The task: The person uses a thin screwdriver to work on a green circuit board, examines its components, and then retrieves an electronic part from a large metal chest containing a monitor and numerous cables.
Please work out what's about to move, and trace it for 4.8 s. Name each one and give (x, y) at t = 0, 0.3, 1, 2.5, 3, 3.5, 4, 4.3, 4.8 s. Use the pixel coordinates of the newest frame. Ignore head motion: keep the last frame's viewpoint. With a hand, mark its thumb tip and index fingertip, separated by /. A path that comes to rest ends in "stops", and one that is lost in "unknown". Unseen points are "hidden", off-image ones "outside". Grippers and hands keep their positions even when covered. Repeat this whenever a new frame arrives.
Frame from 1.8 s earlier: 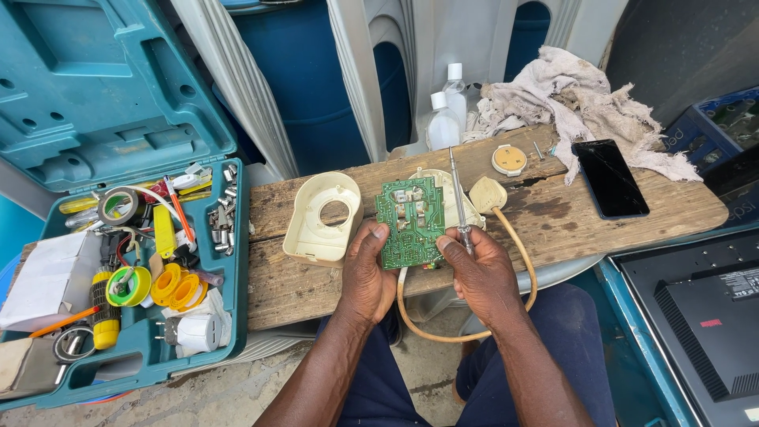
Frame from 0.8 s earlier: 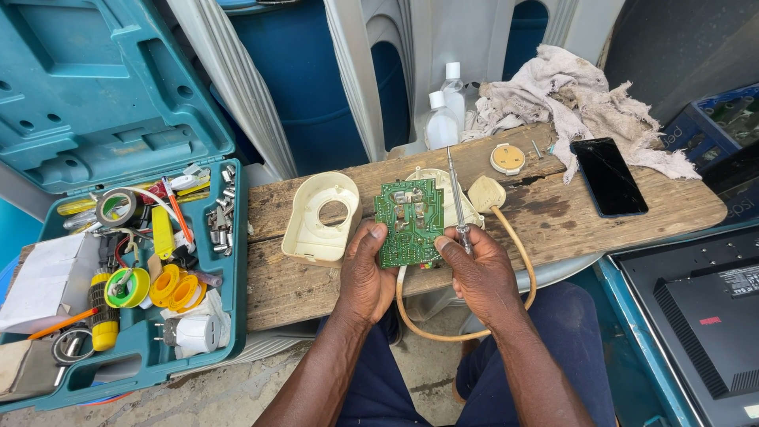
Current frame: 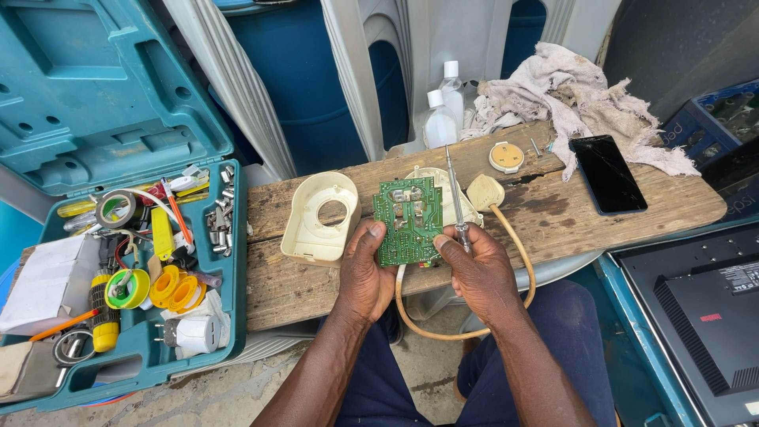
thin clear-handled screwdriver: (455, 204) (456, 204) (455, 204) (457, 208) (422, 207) (424, 209) (405, 217) (407, 221) (418, 194)
left hand: (382, 225)/(385, 229) (383, 224)/(385, 229) (380, 224)/(384, 228) (403, 232)/(395, 217) (413, 234)/(400, 230) (414, 234)/(402, 230) (414, 230)/(404, 230) (413, 234)/(402, 231) (419, 237)/(408, 232)
right hand: (441, 240)/(440, 238) (441, 240)/(439, 238) (440, 240)/(439, 238) (446, 232)/(442, 227) (416, 221)/(412, 211) (416, 222)/(409, 213) (409, 220)/(406, 212) (408, 225)/(404, 217) (416, 211)/(423, 210)

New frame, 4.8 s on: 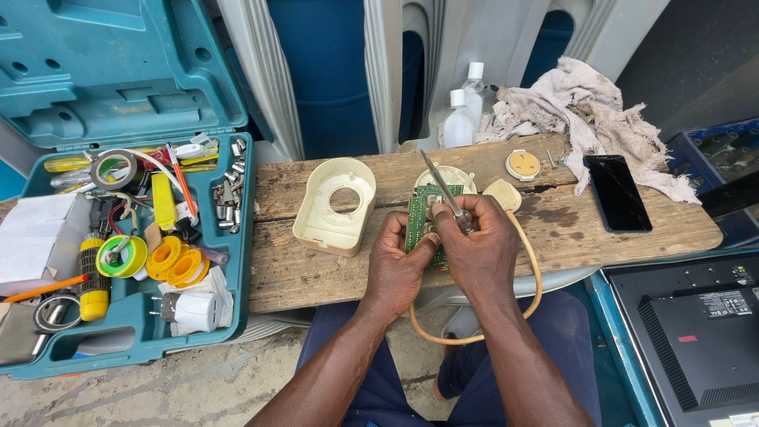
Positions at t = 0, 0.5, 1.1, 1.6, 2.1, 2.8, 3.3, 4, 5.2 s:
green circuit board: (426, 219) (425, 219) (429, 222) (437, 220) (435, 217) (400, 200) (397, 202) (407, 205) (404, 206)
thin clear-handled screwdriver: (446, 192) (445, 191) (476, 209) (497, 206) (513, 195) (521, 197) (507, 132) (523, 180) (556, 172)
tan power cord with cream plug: (538, 285) (538, 285) (538, 285) (538, 285) (538, 285) (519, 311) (540, 289) (543, 296) (551, 297)
left hand: (436, 235)/(425, 229) (435, 236)/(426, 231) (433, 229)/(421, 216) (459, 270)/(406, 204) (449, 265)/(398, 202) (398, 232)/(368, 197) (401, 228)/(367, 193) (411, 234)/(382, 197) (428, 297)/(437, 275)
right hand: (442, 209)/(448, 209) (447, 212)/(450, 210) (459, 231)/(464, 221) (465, 227)/(467, 220) (468, 220)/(470, 213) (513, 235)/(514, 223) (515, 161)/(521, 151) (516, 207)/(518, 189) (552, 199)/(536, 211)

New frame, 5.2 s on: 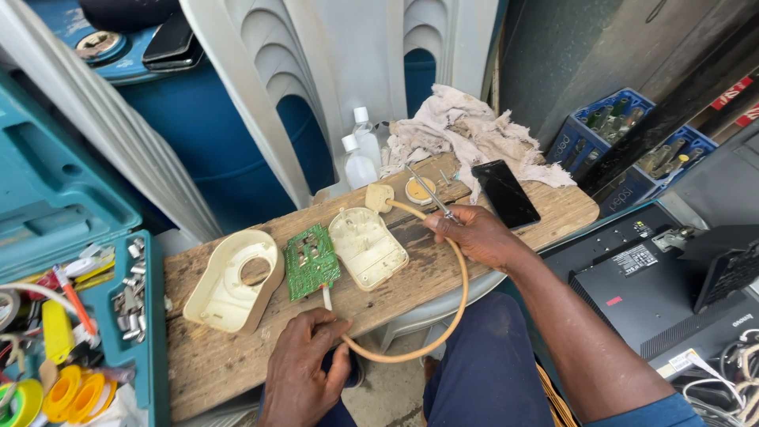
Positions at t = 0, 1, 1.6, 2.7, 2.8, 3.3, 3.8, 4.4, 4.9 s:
thin clear-handled screwdriver: (432, 196) (501, 177) (498, 189) (467, 174) (442, 189) (423, 213) (427, 212) (379, 240) (394, 236)
tan power cord with cream plug: (460, 311) (462, 308) (462, 308) (462, 308) (462, 308) (448, 333) (448, 337) (446, 310) (446, 310)
black smartphone: (505, 193) (490, 183) (490, 191) (491, 165) stops
left hand: (345, 347)/(349, 323) (344, 347)/(343, 326) (345, 344)/(343, 327) (348, 345)/(343, 324) (349, 347)/(345, 327) (315, 311)/(315, 296) (323, 306)/(307, 284) (317, 295)/(309, 268) (314, 291)/(306, 263)
right hand: (433, 221)/(429, 233) (492, 201)/(525, 164) (494, 211)/(522, 175) (465, 191)/(472, 175) (435, 203)/(436, 209) (405, 229)/(411, 222) (423, 238)/(432, 224) (392, 262)/(397, 235) (408, 253)/(408, 239)

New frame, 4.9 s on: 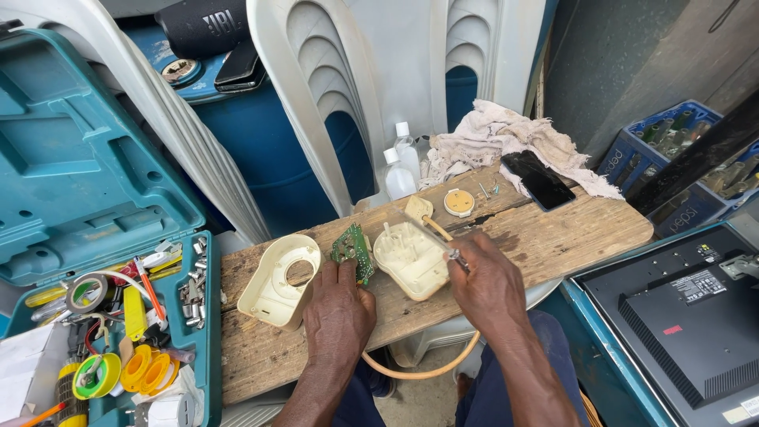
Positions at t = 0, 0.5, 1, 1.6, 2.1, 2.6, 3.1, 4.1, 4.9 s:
green circuit board: (352, 251) (365, 242) (369, 245) (382, 239) (382, 239) (391, 240) stops
thin clear-handled screwdriver: (436, 242) (556, 202) (565, 211) (498, 226) (469, 230) (519, 217) (519, 208) (578, 196) (539, 157)
flat cream plastic back cover: (412, 259) (506, 208) (522, 222) stops
left hand: (358, 291)/(352, 264) (369, 280)/(366, 253) (371, 279)/(369, 250) (378, 287)/(376, 252) (374, 269)/(359, 247) (379, 274)/(377, 261) (397, 200)/(404, 194) (453, 171)/(455, 177) (453, 188)/(460, 179)
right hand: (450, 259)/(451, 246) (544, 226)/(549, 217) (555, 238)/(563, 240) (488, 237)/(489, 224) (466, 250)/(467, 240) (501, 229)/(496, 238) (495, 223)/(494, 227) (538, 216)/(530, 213) (503, 170)/(498, 183)

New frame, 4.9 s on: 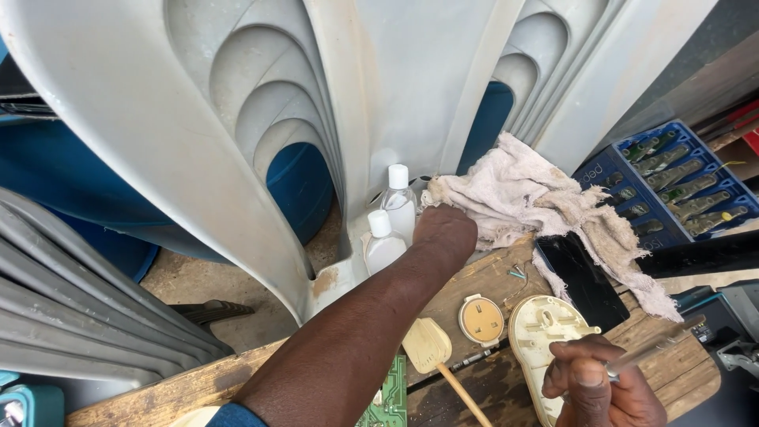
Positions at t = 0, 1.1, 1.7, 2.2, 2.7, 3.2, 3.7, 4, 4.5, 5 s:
thin clear-handled screwdriver: (650, 349) outside outside (744, 408) (664, 379) outside outside outside outside outside
left hand: (449, 260)/(457, 243) (545, 286)/(539, 282) (529, 284)/(539, 294) (548, 272)/(557, 268) (578, 380)/(574, 364) outside outside outside outside outside
right hand: (584, 354)/(557, 348) outside outside (698, 423)/(659, 409) outside/(621, 389) outside outside outside outside outside

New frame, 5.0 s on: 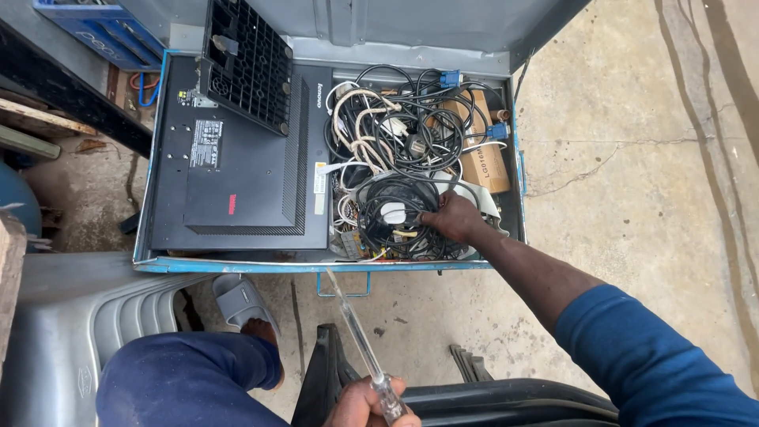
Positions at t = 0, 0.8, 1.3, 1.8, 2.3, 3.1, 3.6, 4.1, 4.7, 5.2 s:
thin clear-handled screwdriver: (365, 346) (369, 359) (369, 358) (381, 356) (346, 322) (244, 263) (244, 272) (276, 250) (282, 250) (285, 253)
coiled black cable bundle: (400, 215) (422, 169) (422, 186) (415, 183) (419, 175) stops
brown circuit board with yellow transformer: (365, 246) (365, 246) (365, 246) (365, 246) (366, 246) (365, 247) (373, 214) (395, 186) (402, 185) (396, 189)
left hand: (394, 382)/(384, 403) (385, 384)/(404, 387) (389, 391)/(401, 385) (399, 380)/(406, 388) (380, 381)/(368, 344) (235, 316)/(230, 298) (240, 322)/(232, 302) (272, 304)/(262, 282) (278, 306)/(271, 279) (279, 308)/(274, 289)
right hand: (421, 217)/(440, 206) (449, 134)/(448, 133) (438, 164)/(454, 153) (413, 223)/(421, 226) (385, 252)/(372, 226) (377, 255)/(367, 233) (389, 220)/(381, 214) (410, 172)/(405, 175) (418, 166)/(410, 172) (411, 172)/(403, 178)

